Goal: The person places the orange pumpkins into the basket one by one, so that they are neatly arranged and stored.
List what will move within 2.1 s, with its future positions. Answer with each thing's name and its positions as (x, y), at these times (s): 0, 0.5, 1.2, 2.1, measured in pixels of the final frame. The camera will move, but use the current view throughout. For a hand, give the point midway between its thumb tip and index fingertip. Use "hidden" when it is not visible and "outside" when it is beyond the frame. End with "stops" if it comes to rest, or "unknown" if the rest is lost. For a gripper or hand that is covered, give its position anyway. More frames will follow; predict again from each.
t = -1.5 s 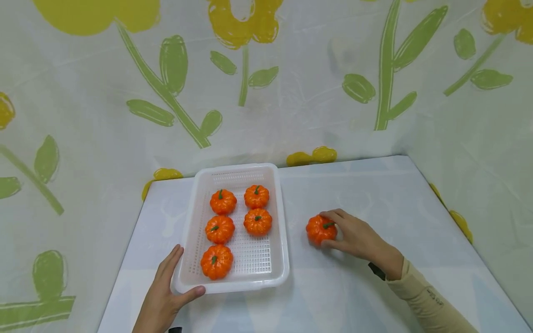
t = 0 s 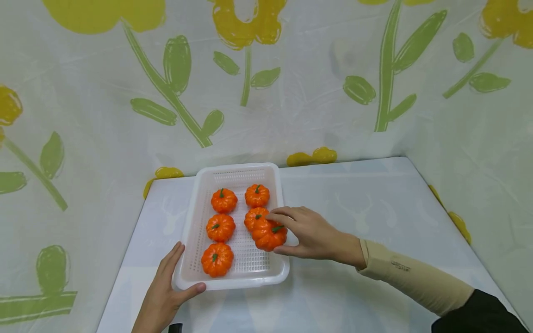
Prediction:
small orange pumpkin: (269, 233) (261, 250) (259, 259) (260, 259)
right hand: (268, 236) (257, 252) (255, 262) (268, 234)

